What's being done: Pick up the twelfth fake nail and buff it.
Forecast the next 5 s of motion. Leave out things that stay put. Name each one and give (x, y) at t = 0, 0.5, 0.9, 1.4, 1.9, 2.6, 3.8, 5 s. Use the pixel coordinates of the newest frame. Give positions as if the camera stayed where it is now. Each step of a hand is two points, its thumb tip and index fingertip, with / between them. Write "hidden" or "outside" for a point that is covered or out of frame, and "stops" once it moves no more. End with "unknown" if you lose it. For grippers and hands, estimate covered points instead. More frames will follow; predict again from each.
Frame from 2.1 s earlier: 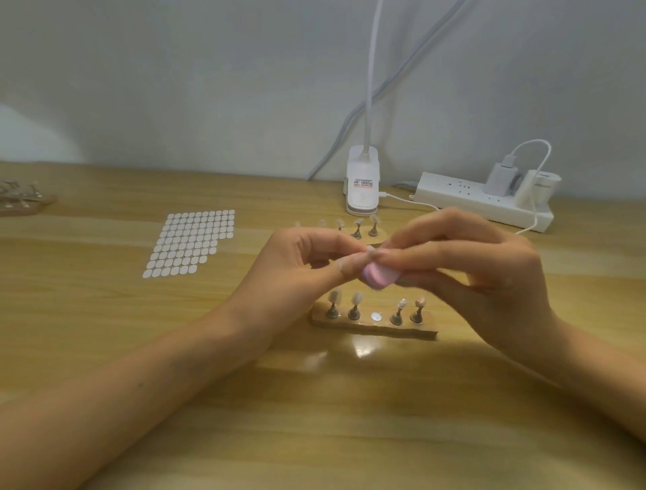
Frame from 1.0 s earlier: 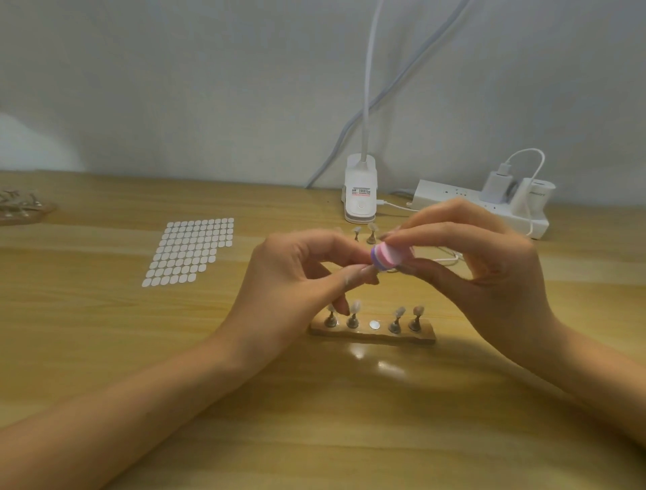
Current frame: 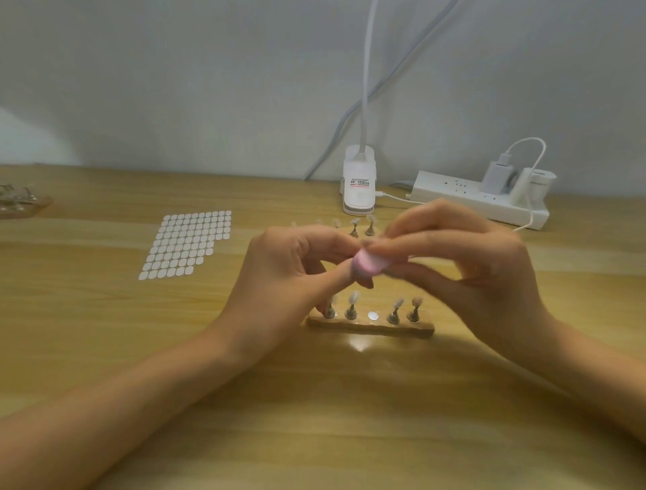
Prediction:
pink and purple nail buffer: (371, 262) (383, 245) (375, 270) (424, 212) (417, 220) (422, 214) (391, 234) (390, 251)
fake nail on metal peg: (363, 245) (360, 243) (357, 241) (354, 238) (378, 306) (376, 312) stops
fake nail on metal peg: (395, 312) (395, 312) (395, 312) (395, 312) (395, 312) (401, 311) (370, 251) hidden
left hand: (375, 263)/(380, 257) (369, 256)/(376, 252) (370, 260)/(376, 254) (365, 244)/(360, 247) (387, 315)/(382, 301) (412, 309)/(407, 305) (377, 256)/(375, 256) (386, 261)/(384, 257)
right hand: (387, 257)/(377, 229) (389, 253)/(386, 220) (385, 263)/(381, 231) (425, 221)/(423, 202) (423, 223)/(413, 210) (428, 213)/(418, 201) (396, 242)/(389, 219) (395, 243)/(393, 227)

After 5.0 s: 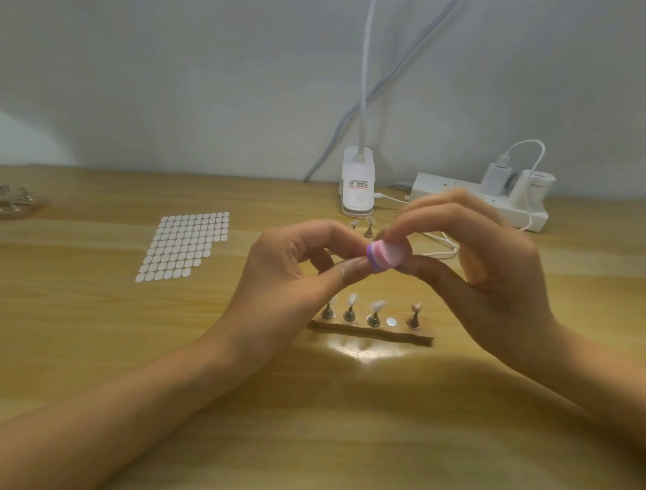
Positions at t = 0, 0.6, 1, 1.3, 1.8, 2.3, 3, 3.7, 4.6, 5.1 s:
pink and purple nail buffer: (389, 254) (399, 244) (389, 257) (392, 246) (395, 249) (391, 253) (385, 257) (418, 216) (408, 232) (409, 235)
fake nail on metal peg: hidden (374, 252) (378, 260) (381, 266) (374, 265) (362, 262) (362, 249) (362, 237) (390, 309) (389, 311)
left hand: (384, 264)/(382, 259) (381, 263)/(378, 266) (384, 275)/(381, 276) (382, 276)/(382, 278) (372, 268)/(377, 273) (369, 265)/(371, 269) (377, 273)/(374, 273) (368, 250)/(368, 252) (416, 322)/(404, 304) (428, 308)/(414, 299)
right hand: (393, 245)/(392, 229) (400, 245)/(399, 227) (395, 248)/(388, 231) (398, 243)/(388, 230) (400, 246)/(394, 216) (394, 252)/(390, 223) (393, 252)/(386, 223) (423, 221)/(414, 202) (410, 238)/(403, 227) (413, 238)/(403, 227)

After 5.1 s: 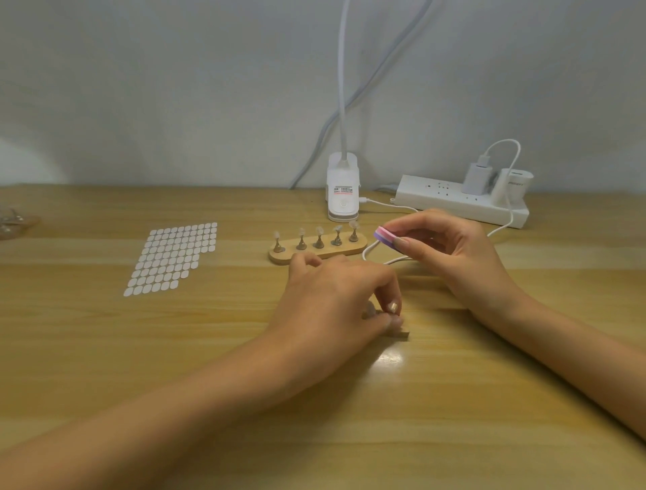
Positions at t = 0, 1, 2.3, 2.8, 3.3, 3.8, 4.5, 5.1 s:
pink and purple nail buffer: (389, 238) (365, 260) (460, 373) (410, 349) (364, 256) (369, 258) (367, 274) (382, 261)
fake nail on metal peg: (393, 311) hidden (343, 275) (338, 273) (344, 276) (344, 274) (352, 276) (360, 278)
left hand: (408, 310)/(394, 302) (373, 274)/(357, 268) (359, 281)/(351, 274) (356, 284)/(346, 275) (369, 286)/(353, 279) (378, 291)/(353, 281) (381, 299)/(356, 286) (387, 304)/(360, 293)
right hand: (391, 241)/(383, 231) (368, 267)/(361, 240) (509, 428)/(459, 354) (407, 371)/(410, 336) (377, 270)/(350, 243) (378, 268)/(358, 250) (375, 269)/(361, 254) (385, 265)/(373, 246)

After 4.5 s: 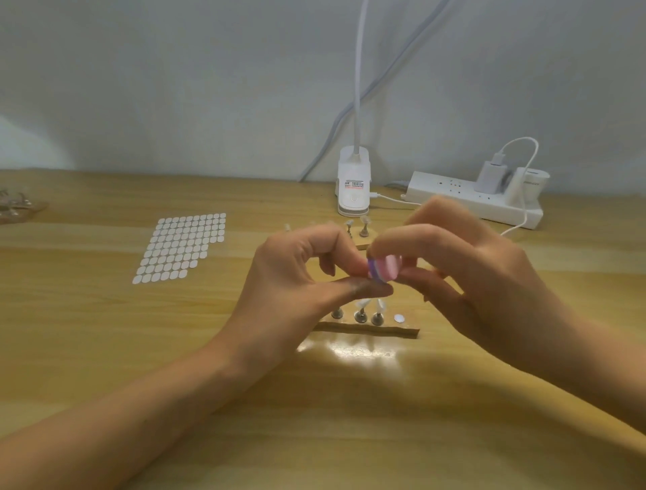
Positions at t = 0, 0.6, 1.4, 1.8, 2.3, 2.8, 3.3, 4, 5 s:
pink and purple nail buffer: (385, 268) (399, 255) (430, 266) (428, 255) (425, 231) (451, 214) (435, 268) (428, 268) (451, 220)
fake nail on metal peg: (375, 269) (382, 271) (428, 311) (414, 241) (395, 251) (402, 258) (414, 305) (405, 311) (405, 265)
left hand: (399, 294)/(374, 280) (405, 299)/(378, 287) (441, 327)/(434, 304) (432, 265)/(422, 241) (398, 237)/(401, 244) (413, 275)/(404, 244) (421, 312)/(435, 282) (367, 350)/(398, 261) (407, 272)/(397, 219)
right hand: (394, 263)/(379, 247) (402, 260)/(390, 241) (420, 265)/(414, 249) (429, 241)/(415, 231) (432, 235)/(411, 205) (452, 221)/(439, 202) (423, 271)/(412, 263) (430, 273)/(407, 263) (462, 231)/(445, 211)

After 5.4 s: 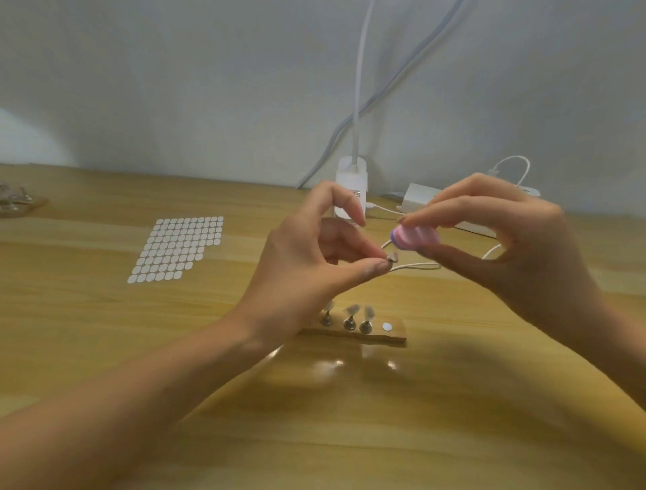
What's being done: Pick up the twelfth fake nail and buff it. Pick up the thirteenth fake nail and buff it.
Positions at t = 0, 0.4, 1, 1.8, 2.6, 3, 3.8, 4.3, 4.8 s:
pink and purple nail buffer: (414, 237) (400, 251) (410, 244) (412, 237) (416, 235) (423, 258) (420, 269) (418, 275) (418, 275)
fake nail on metal peg: (392, 258) (388, 256) (383, 253) (381, 253) (386, 258) (406, 281) (405, 319) hidden hidden
wooden nail stand: (349, 330) (349, 330) (349, 330) (349, 330) (349, 330) (349, 330) (353, 331) outside (642, 276)
left hand: (395, 267)/(364, 226) (396, 255)/(359, 230) (385, 256)/(350, 232) (378, 261)/(361, 223) (381, 265)/(363, 225) (404, 282)/(412, 223) (401, 325)/(393, 246) (364, 255)/(368, 228) (407, 325)/(434, 295)
right hand: (416, 246)/(407, 218) (405, 255)/(398, 229) (411, 251)/(402, 225) (418, 244)/(403, 221) (419, 239)/(407, 219) (416, 260)/(410, 252) (396, 335)/(369, 254) (608, 299)/outside (576, 270)/(597, 201)

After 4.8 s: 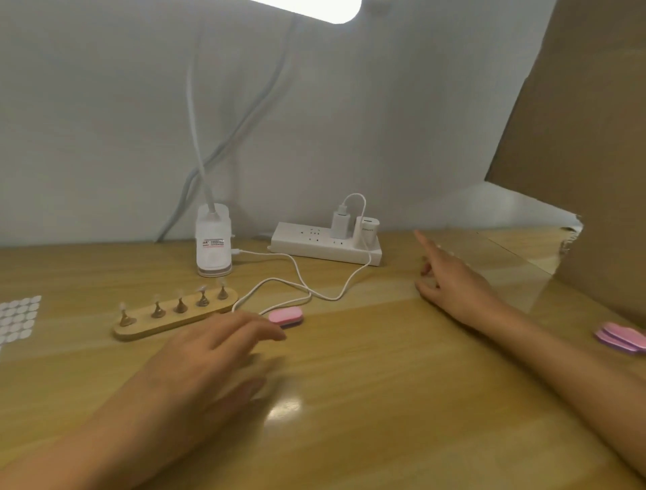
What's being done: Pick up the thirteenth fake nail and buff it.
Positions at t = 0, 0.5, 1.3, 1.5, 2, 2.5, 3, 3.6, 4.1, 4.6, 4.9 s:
pink and purple nail buffer: (285, 317) (285, 317) (285, 317) (285, 317) (285, 317) (284, 315) (283, 312) (311, 291) (250, 304) (191, 360) (186, 394)
wooden nail stand: (453, 277) (444, 269) (531, 262) (522, 259) (549, 256) hidden hidden hidden hidden hidden hidden
wooden nail stand: (177, 314) (177, 314) (177, 314) (177, 314) (177, 314) (177, 314) (167, 319) (163, 395) (170, 413) stops
fake nail on metal peg: (125, 315) (125, 315) (125, 315) (125, 315) (125, 315) (125, 315) (125, 322) (121, 383) (152, 380) (188, 387) (183, 386)
left hand: (266, 380)/(289, 341) (389, 343)/(397, 310) (387, 314)/(393, 295) (375, 332)/(384, 314) (374, 327)/(382, 318) (313, 303)/(321, 239) (140, 344)/(134, 260) (155, 412)/(169, 305) (163, 391)/(163, 318) (199, 386)/(177, 294) (196, 377)/(163, 304)
right hand: (415, 280)/(416, 223) (458, 282)/(442, 226) (458, 271)/(464, 261) (437, 276)/(438, 265) (489, 260)/(494, 261) (351, 313)/(334, 292) (268, 318)/(264, 312) (301, 292)/(300, 289) (246, 300)/(232, 291) (186, 372)/(168, 352) (194, 377)/(175, 358)

